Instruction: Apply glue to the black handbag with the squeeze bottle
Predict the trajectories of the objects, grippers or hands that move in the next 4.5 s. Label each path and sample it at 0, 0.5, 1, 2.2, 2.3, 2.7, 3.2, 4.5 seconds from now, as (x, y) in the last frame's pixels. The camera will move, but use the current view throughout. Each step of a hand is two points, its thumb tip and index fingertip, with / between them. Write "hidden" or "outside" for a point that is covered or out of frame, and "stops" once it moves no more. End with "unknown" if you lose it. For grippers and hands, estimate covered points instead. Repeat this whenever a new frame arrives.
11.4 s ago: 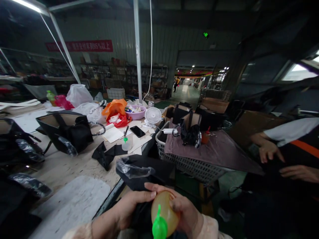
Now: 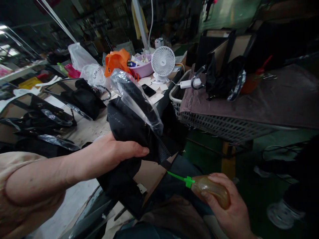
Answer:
black handbag with plastic-wrapped handles: hidden hidden hidden (127, 160) (113, 171) (124, 166) (130, 153) (134, 149)
glue squeeze bottle with green nozzle: (208, 189) (199, 183) (200, 181) (199, 179) (192, 181) (189, 186) (187, 183) (190, 187)
right hand: (204, 189)/(209, 181) (198, 184)/(200, 177) (197, 182)/(200, 174) (196, 180)/(199, 171) (191, 184)/(193, 175) (187, 186)/(188, 179) (185, 183)/(186, 177) (190, 191)/(188, 184)

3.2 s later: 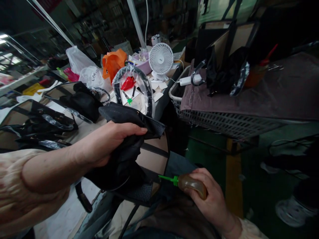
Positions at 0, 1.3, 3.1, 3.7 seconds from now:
black handbag with plastic-wrapped handles: (129, 158) (133, 153) hidden (138, 147)
glue squeeze bottle with green nozzle: (191, 185) (194, 189) (198, 165) (197, 169)
left hand: (148, 131)/(146, 137) (148, 126)/(146, 130) unknown
right hand: (189, 185)/(190, 179) (195, 193)/(192, 187) (195, 168)/(198, 160) (198, 171)/(197, 166)

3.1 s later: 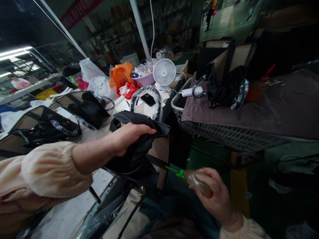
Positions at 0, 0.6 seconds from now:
right hand: (194, 184)/(197, 177) (197, 189)/(196, 183)

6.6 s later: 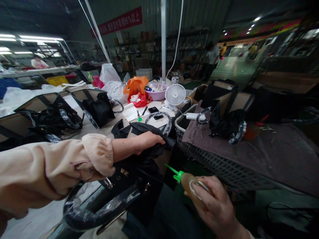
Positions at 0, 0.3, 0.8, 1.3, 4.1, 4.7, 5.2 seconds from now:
glue squeeze bottle with green nozzle: (193, 187) (199, 171) (198, 169) (199, 171) (205, 169) (191, 170) (191, 172)
right hand: (193, 190)/(192, 189) (201, 173)/(198, 175) (200, 174)/(197, 174) (199, 174)/(197, 173) (203, 163)/(207, 162) (194, 162)/(193, 163) (195, 163)/(193, 164)

